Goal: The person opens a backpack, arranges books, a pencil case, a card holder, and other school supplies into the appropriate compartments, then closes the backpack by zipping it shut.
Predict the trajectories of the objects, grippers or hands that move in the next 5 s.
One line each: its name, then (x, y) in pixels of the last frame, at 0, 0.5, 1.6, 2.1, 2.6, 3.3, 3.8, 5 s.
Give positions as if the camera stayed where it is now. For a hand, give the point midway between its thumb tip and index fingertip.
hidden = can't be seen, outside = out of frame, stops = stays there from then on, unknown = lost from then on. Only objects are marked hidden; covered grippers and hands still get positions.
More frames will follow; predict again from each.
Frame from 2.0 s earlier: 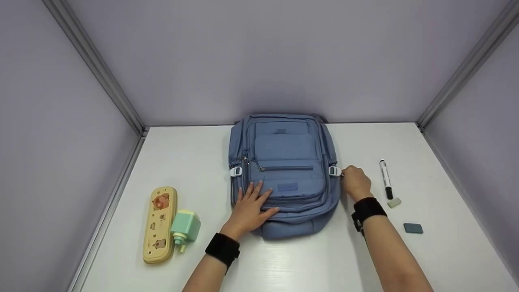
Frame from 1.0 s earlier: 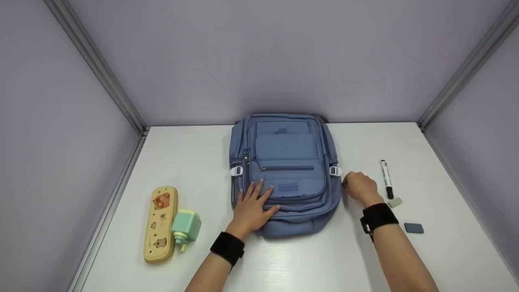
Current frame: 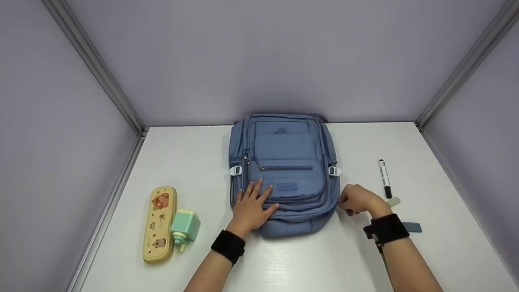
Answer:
right hand: (344, 207) (334, 216) (302, 224) (306, 224) (301, 229) (304, 212) (305, 214) (306, 216)

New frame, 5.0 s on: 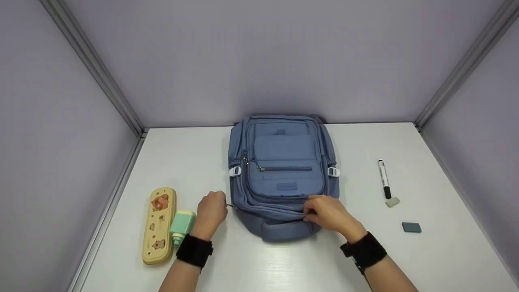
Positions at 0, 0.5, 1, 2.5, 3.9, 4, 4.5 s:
left hand: (225, 205) (223, 195) (226, 194) (226, 182) (228, 171) (228, 171) (240, 161)
right hand: (306, 217) (305, 217) (305, 217) (283, 216) (284, 217) (284, 216) (305, 194)

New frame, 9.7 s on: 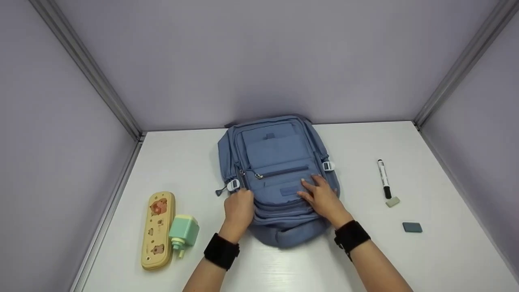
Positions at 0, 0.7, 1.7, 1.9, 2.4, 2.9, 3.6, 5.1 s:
left hand: (249, 198) (250, 191) (245, 188) (245, 193) (243, 197) (238, 180) (244, 182) (283, 201)
right hand: (300, 185) (295, 191) (290, 187) (290, 187) unknown

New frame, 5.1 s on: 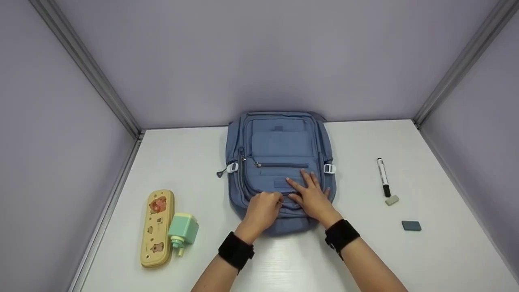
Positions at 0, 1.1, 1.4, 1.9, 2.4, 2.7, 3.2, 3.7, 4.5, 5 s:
left hand: (283, 200) (283, 196) (274, 192) (268, 197) (268, 198) (268, 200) (266, 205) stops
right hand: (289, 186) (277, 200) (281, 200) (289, 205) (311, 204) (321, 201) (331, 191) (333, 179) (331, 173) (334, 174)

